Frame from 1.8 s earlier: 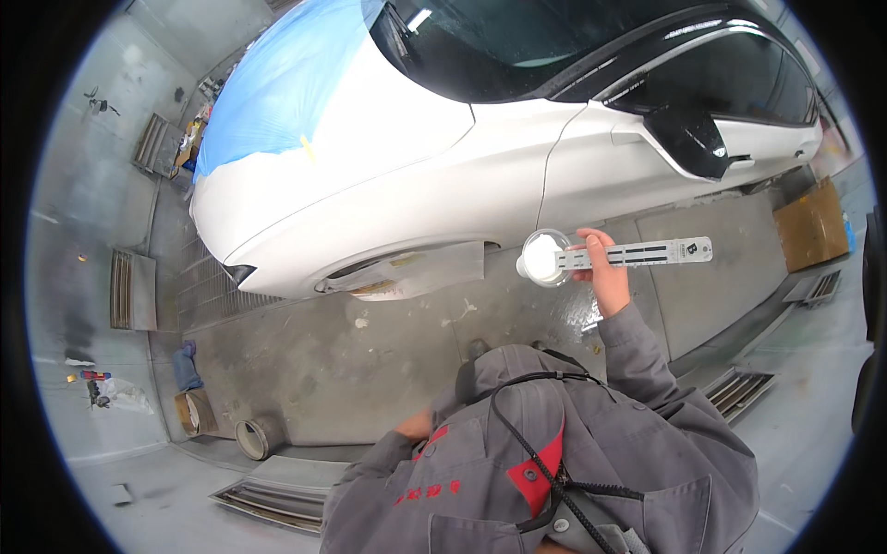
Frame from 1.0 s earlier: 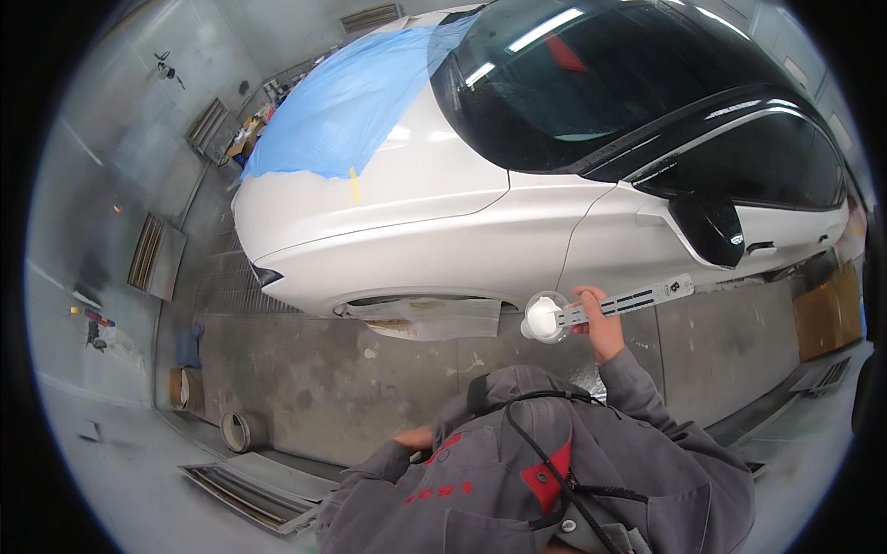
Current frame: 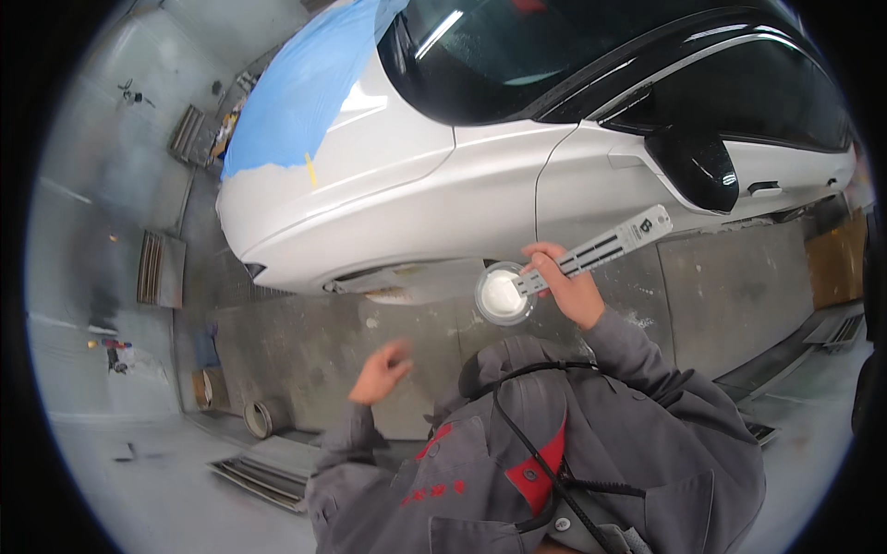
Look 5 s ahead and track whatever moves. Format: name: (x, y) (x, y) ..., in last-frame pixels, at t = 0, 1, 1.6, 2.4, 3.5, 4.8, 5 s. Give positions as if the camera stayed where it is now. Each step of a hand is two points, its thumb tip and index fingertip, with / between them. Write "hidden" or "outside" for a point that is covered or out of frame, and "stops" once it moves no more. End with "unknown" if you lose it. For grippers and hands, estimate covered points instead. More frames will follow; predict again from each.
clear plastic cup of white paint: (503, 294) (461, 259) (451, 226) (461, 193) (450, 185) stops
slotted metal mixing stick: (589, 255) (507, 229) (510, 171) (504, 135) (499, 125) (500, 125) (506, 129)
left hand: (413, 371)/(411, 344) (475, 280)/(452, 236) (465, 242)/(436, 205) (477, 204)/(447, 184) (468, 193)/(453, 173) (472, 200)/(452, 183) (472, 195)/(460, 176)
right hand: (540, 257)/(526, 254) (473, 239)/(461, 232) (486, 181)/(480, 181) (508, 112)/(499, 130) (507, 99)/(496, 114) (501, 106)/(499, 118) (513, 106)/(504, 120)

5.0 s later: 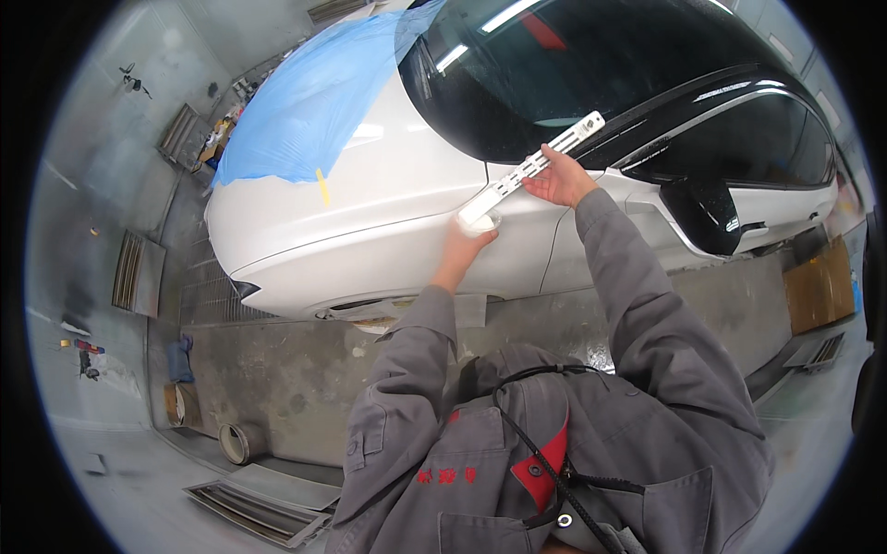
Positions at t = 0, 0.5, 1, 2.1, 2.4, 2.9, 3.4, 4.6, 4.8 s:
clear plastic cup of white paint: (477, 223) (474, 220) (487, 264) (335, 400) (303, 406) (259, 380) (283, 388) (338, 349) (336, 346)
slotted metal mixing stick: (531, 168) (533, 167) (545, 201) (333, 363) (290, 368) (245, 353) (271, 363) (343, 334) (342, 333)
left hand: (495, 232)/(482, 211) (498, 229)/(481, 207) (509, 275)/(481, 251) (355, 411)/(330, 387) (317, 416)/(294, 395) (273, 390)/(254, 366) (289, 401)/(286, 373) (345, 359)/(337, 339) (342, 356)/(333, 337)
right hand: (541, 146)/(529, 158) (544, 149)/(531, 159) (550, 186)/(533, 198) (329, 387)/(335, 384) (283, 391)/(286, 387) (239, 372)/(247, 371) (260, 376)/(268, 374) (333, 343)/(334, 340) (333, 339)/(334, 336)

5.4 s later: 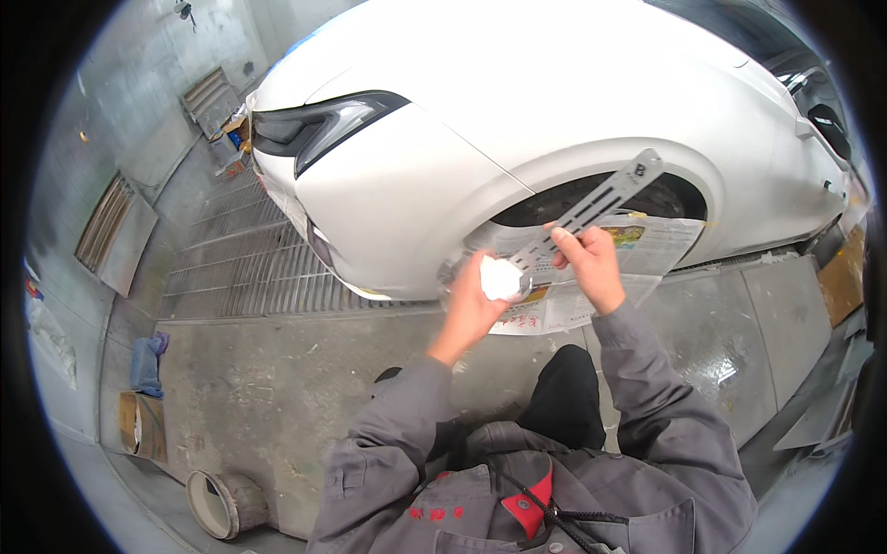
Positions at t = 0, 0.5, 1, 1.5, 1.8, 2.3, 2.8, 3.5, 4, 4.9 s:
clear plastic cup of white paint: (503, 278) (497, 229) (493, 219) (519, 209) (525, 206) (522, 205) (510, 237) (481, 219) (519, 206) (496, 218)
slotted metal mixing stick: (582, 215) (575, 170) (570, 158) (604, 145) (609, 144) (607, 144) (588, 175) (564, 146) (600, 143) (577, 151)
left hand: (516, 299)/(493, 255) (519, 249)/(484, 202) (513, 240)/(478, 196) (541, 233)/(511, 185) (545, 228)/(518, 183) (543, 228)/(516, 189) (530, 256)/(503, 217) (505, 240)/(470, 198) (541, 228)/(509, 182) (522, 237)/(488, 199)
right hand: (553, 233)/(543, 233) (585, 155)/(570, 159) (584, 138)/(572, 147) (615, 130)/(602, 132) (618, 133)/(603, 133) (615, 135)/(597, 135) (593, 168)/(580, 173) (566, 134)/(556, 142) (617, 127)/(608, 133) (580, 142)/(572, 151)

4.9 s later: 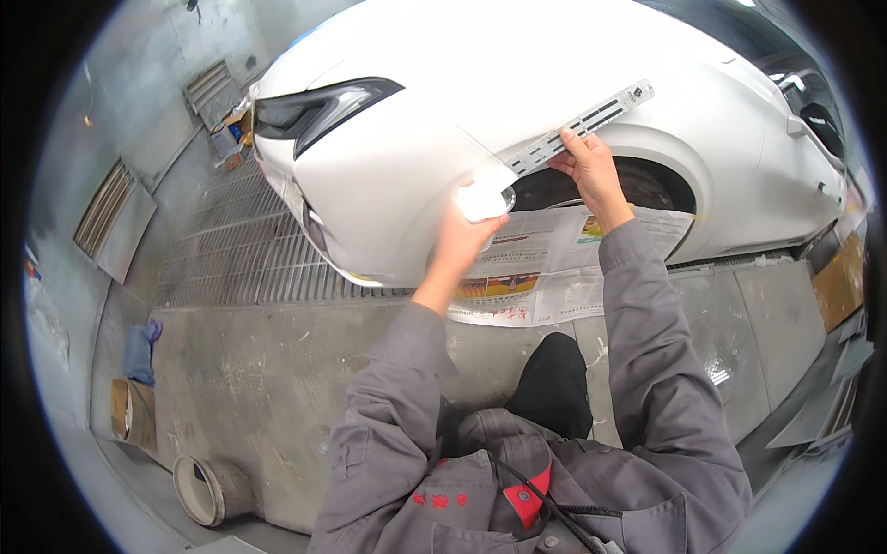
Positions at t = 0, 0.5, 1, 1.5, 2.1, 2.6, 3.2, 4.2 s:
clear plastic cup of white paint: (484, 201) (470, 203) (476, 338) (429, 378) (91, 296) (96, 196) (119, 152) (198, 62)
slotted metal mixing stick: (563, 138) (546, 139) (521, 286) (452, 320) hidden (106, 87) hidden (210, 30)
left hand: (508, 219)/(477, 183) (493, 219)/(461, 184) (492, 354)/(469, 319) (451, 392)/(422, 356) (97, 291)/(100, 269) (94, 192)/(103, 192) (123, 152)/(128, 140) (196, 64)/(202, 59)
right hand: (565, 130)/(558, 139) (550, 126)/(545, 137) (496, 310)/(503, 313) (426, 352)/(419, 345) unknown

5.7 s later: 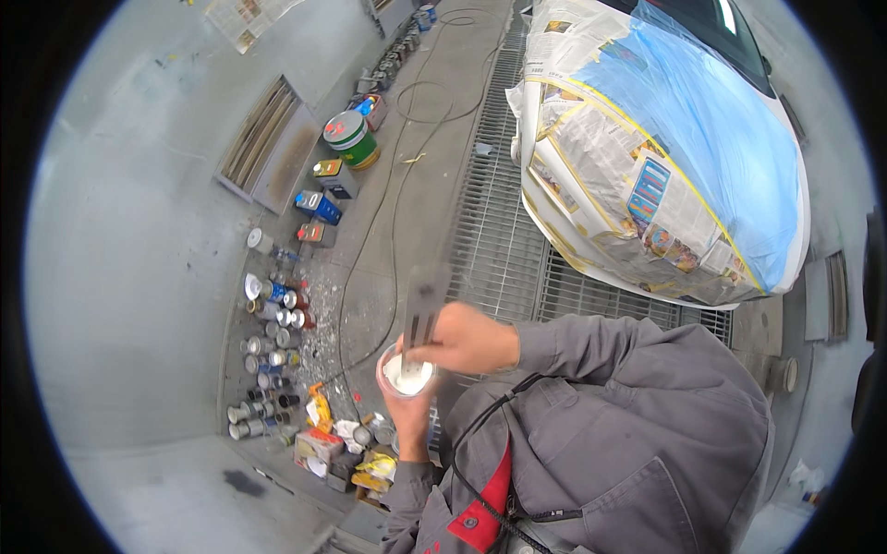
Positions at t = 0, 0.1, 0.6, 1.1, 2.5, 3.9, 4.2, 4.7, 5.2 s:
clear plastic cup of white paint: (407, 371) (383, 341) (325, 222) (313, 143) (393, 12) outside outside outside outside
slotted metal mixing stick: (420, 324) (392, 274) (321, 213) (311, 110) outside outside outside outside outside
left hand: (438, 375)/(387, 349) (410, 350)/(363, 322) (337, 238)/(325, 206) (325, 151)/(320, 132) (393, 18)/(395, 6) outside outside outside outside
right hand: (414, 357)/(401, 349) (380, 316)/(370, 309) (307, 212)/(305, 208) (301, 116)/(301, 115) outside outside outside outside outside

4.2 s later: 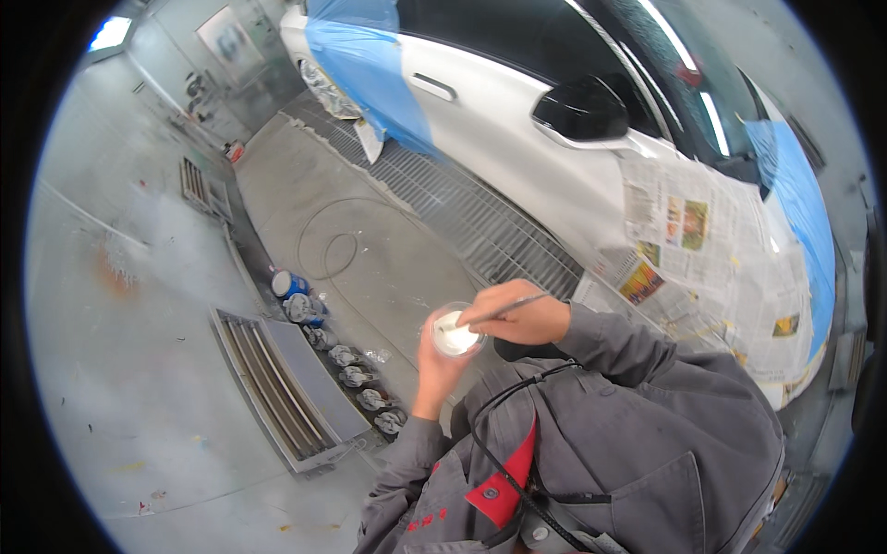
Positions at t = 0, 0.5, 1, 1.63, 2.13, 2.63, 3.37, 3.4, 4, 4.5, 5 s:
clear plastic cup of white paint: (457, 331) (372, 218) (367, 139) (399, 79) (416, 75) (411, 73) (408, 82) (407, 84) (408, 103) (412, 104) (411, 97)
slotted metal mixing stick: (495, 310) (412, 148) (406, 116) (413, 44) (420, 33) (421, 33) (430, 44) (433, 48) (447, 108) (448, 115) (448, 108)
left hand: (480, 345)/(450, 312) (384, 231)/(362, 203) (375, 149)/(359, 131) (402, 83)/(402, 76) (420, 78)/(418, 72) (415, 76)/(414, 70) (410, 86)/(413, 76) (409, 88)/(413, 77) (408, 109)/(414, 99) (412, 110)/(419, 102) (411, 104)/(417, 95)
right hand: (476, 325)/(466, 321) (384, 176)/(372, 170) (395, 117)/(392, 122) (407, 40)/(412, 49) (417, 26)/(420, 34) (414, 27)/(424, 33) (428, 37)/(428, 46) (433, 41)/(432, 50) (457, 100)/(452, 108) (458, 109)/(453, 117) (459, 101)/(454, 112)

